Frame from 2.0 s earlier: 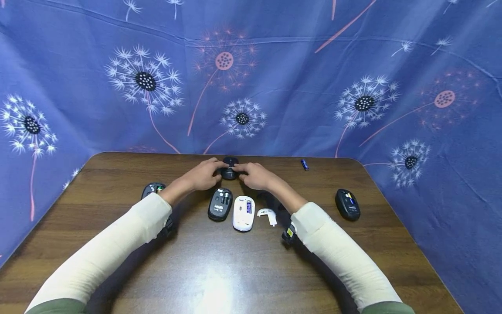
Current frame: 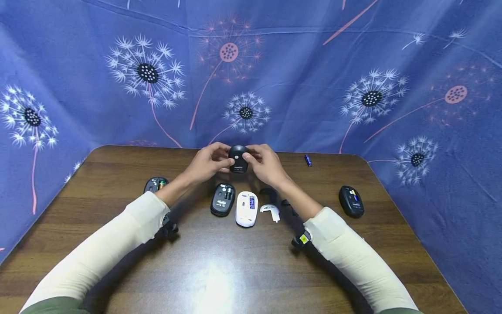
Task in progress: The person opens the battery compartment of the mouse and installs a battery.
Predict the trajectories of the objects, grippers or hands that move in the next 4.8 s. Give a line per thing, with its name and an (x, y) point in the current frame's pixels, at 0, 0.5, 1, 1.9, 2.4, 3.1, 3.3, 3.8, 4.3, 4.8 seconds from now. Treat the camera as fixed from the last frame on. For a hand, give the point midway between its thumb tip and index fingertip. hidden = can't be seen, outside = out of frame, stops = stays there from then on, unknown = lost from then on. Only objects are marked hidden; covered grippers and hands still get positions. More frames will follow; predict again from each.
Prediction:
black curved battery cover: (240, 149) (242, 147) (243, 147) (244, 144) (263, 155) (281, 178) stops
right hand: (248, 151) (249, 148) (247, 151) (252, 145) (272, 155) (290, 178) (291, 179) (311, 164) (316, 162) (314, 160)

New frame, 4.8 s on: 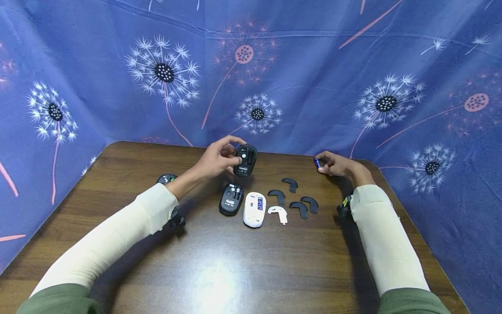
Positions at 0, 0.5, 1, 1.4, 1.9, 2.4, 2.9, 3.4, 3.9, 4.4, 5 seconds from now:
blue battery: (318, 163) (324, 160) (325, 161) (317, 161) (305, 156) (290, 160) (282, 164) (278, 160) (267, 156) (259, 155) (257, 158)
right hand: (324, 164) (329, 161) (331, 161) (324, 163) (309, 154) (295, 158) (288, 161) (284, 156) (273, 152) (264, 151) (261, 157)

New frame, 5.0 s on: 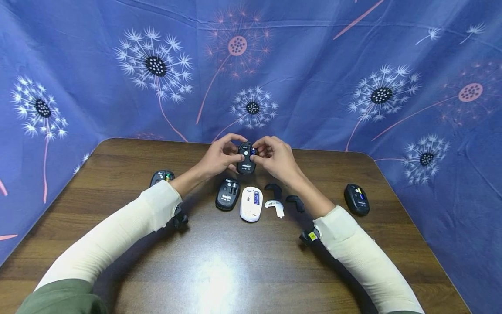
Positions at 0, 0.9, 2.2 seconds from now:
black wireless mouse: (246, 159) (251, 160) (251, 169)
blue battery: (253, 153) (256, 159) (255, 165)
left hand: (249, 149) (255, 151) (252, 161)

